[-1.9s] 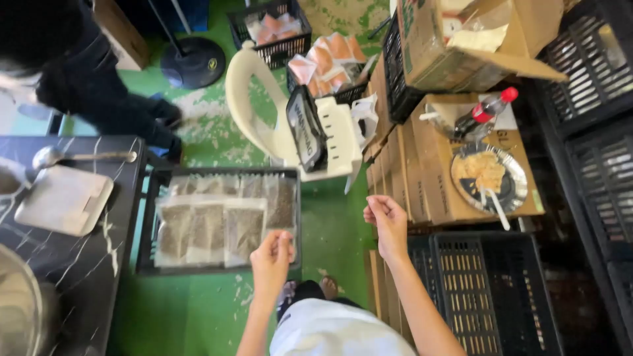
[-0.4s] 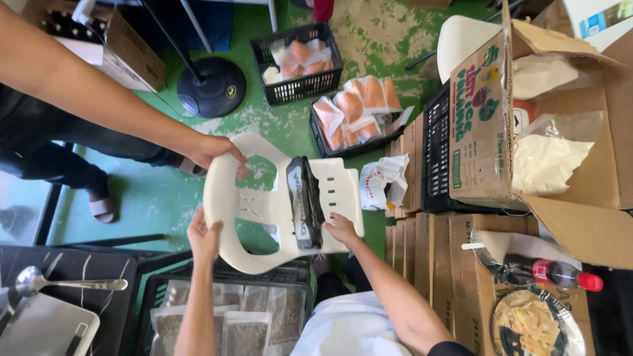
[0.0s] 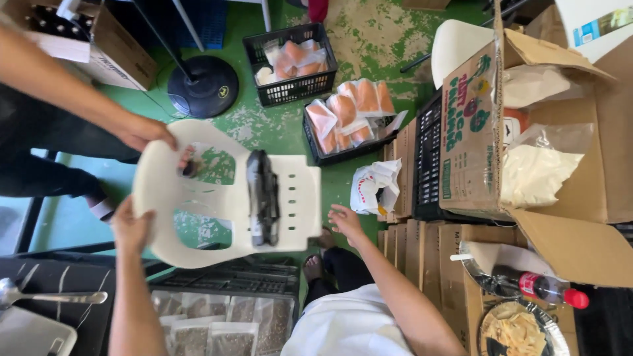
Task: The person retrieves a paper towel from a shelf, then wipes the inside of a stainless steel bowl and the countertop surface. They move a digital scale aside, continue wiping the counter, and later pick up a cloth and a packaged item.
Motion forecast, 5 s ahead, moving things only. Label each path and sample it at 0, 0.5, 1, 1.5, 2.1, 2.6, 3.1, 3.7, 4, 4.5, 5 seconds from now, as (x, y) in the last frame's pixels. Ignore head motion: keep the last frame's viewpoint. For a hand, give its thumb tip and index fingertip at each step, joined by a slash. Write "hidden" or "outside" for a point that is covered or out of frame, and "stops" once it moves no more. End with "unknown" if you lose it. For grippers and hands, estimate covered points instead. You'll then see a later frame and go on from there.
white plastic chair: (237, 201) (165, 198) (165, 198) hidden hidden hidden hidden hidden hidden hidden hidden
left hand: (152, 214)/(139, 196) (252, 156)/(252, 149) outside outside outside outside outside outside outside outside outside
right hand: (331, 213)/(332, 207) (389, 136)/(382, 136) (425, 23)/(420, 22) outside outside outside outside outside outside outside outside

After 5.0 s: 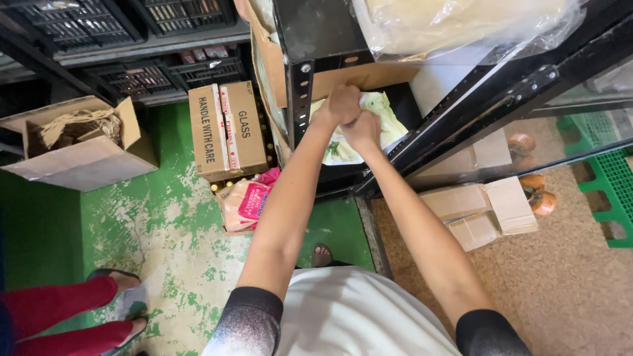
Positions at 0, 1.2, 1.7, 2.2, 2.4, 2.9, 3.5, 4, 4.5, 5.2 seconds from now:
pale green pack of wipes: (358, 129) (356, 131) (355, 129) (352, 128) (351, 127) (352, 129) (353, 124) (348, 124) (232, 213) hidden
white paper towel: hidden hidden (362, 114) (366, 109) (368, 106) (401, 119) (379, 138) (370, 155) (116, 279) outside
left hand: (354, 108)/(355, 108) (357, 106)/(354, 105) (356, 104)/(356, 102) (356, 101)/(357, 103) (357, 101)/(359, 103) (354, 99)/(357, 102) (357, 113)/(361, 111) (371, 143)/(366, 117) (99, 350)/(99, 327) outside
right hand: (340, 130)/(347, 130) (355, 119)/(352, 114) (366, 112)/(365, 103) (364, 111)/(359, 99) (369, 100)/(368, 91) (400, 100)/(393, 106) (377, 135)/(378, 138) (375, 129)/(340, 129) (94, 269)/(102, 281) outside

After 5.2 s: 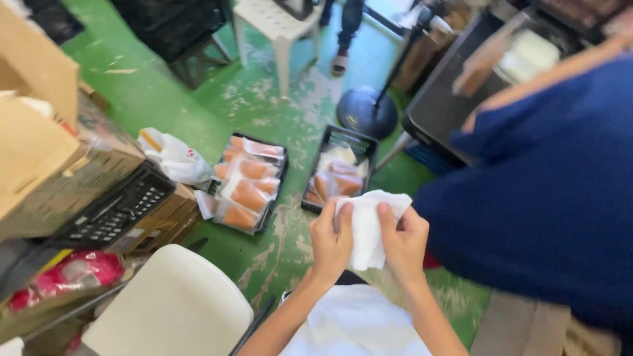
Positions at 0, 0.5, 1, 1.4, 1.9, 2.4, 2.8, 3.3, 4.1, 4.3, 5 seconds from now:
white paper towel: (369, 227) (297, 125) (255, 55) outside outside outside outside outside outside outside outside
left hand: (346, 207)/(351, 206) (269, 110)/(270, 112) (233, 40)/(237, 50) outside outside outside outside outside outside outside outside
right hand: (383, 205)/(378, 205) (304, 102)/(317, 120) (259, 38)/(263, 52) outside outside outside outside outside outside outside outside

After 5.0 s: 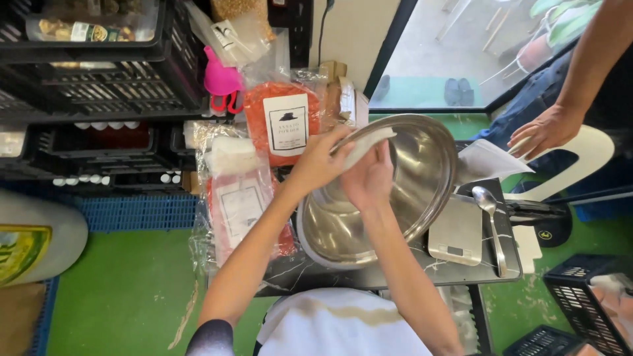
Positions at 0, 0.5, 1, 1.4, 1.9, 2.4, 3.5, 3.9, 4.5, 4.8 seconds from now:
white paper towel: (366, 144) (372, 210) (398, 138) (366, 218) (374, 151) (368, 193) hidden hidden (374, 191) (330, 208)
stainless steel bowl: (376, 191) (375, 182) (378, 185) (380, 175) (378, 175) (377, 179) (381, 183) stops
left hand: (354, 144)/(357, 135) (358, 151)/(359, 152) (369, 148)/(368, 148) (359, 147)/(361, 142) (358, 145)/(356, 142) (351, 153)/(350, 149) (353, 157)/(353, 158) stops
right hand: (384, 134)/(362, 120) (363, 231)/(358, 211) (394, 156)/(390, 145) (355, 239)/(362, 219) (370, 180)/(366, 158) (354, 209)/(364, 190) (363, 138)/(366, 134) (322, 200)/(319, 196) (368, 206)/(371, 186) (339, 217)/(330, 203)

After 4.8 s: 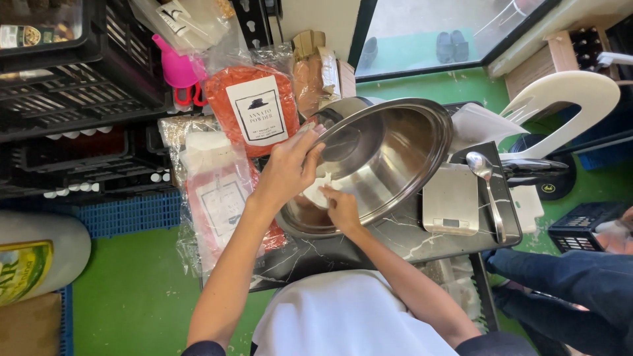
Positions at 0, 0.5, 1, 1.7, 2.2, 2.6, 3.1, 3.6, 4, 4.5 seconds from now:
white paper towel: (319, 192) (340, 164) (345, 160) (353, 155) (369, 177) (349, 188) (320, 205) (358, 189) (362, 189) (382, 163)
left hand: (323, 145)/(322, 143) (326, 146)/(325, 145) (329, 143)/(330, 145) (329, 142)/(326, 150) (333, 146)/(335, 146) (338, 145)/(342, 138) (333, 145)/(336, 137) stops
right hand: (330, 200)/(318, 186) (344, 166)/(342, 159) (345, 130)/(349, 120) (352, 173)/(349, 167) (358, 195)/(358, 174) (314, 209)/(304, 198) (329, 199)/(323, 178) (373, 180)/(362, 175) (373, 199)/(369, 194) (382, 172)/(381, 170)

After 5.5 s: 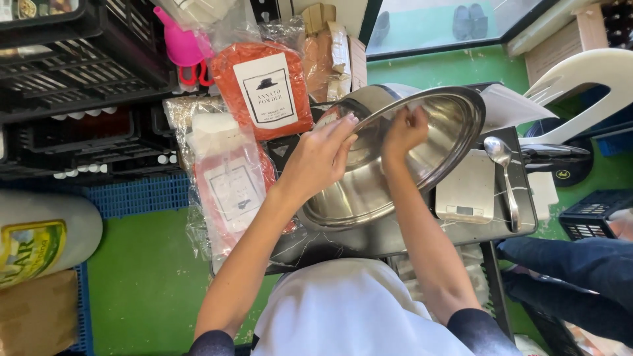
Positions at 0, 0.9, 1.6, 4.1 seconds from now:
white paper towel: (412, 109) hidden (379, 160) (374, 106)
left hand: (354, 137)/(359, 125) (351, 137)/(354, 123) (343, 147)/(346, 139) unknown
right hand: (404, 110)/(410, 105) (343, 169)/(342, 167) (382, 165)/(382, 156) (378, 117)/(372, 107)

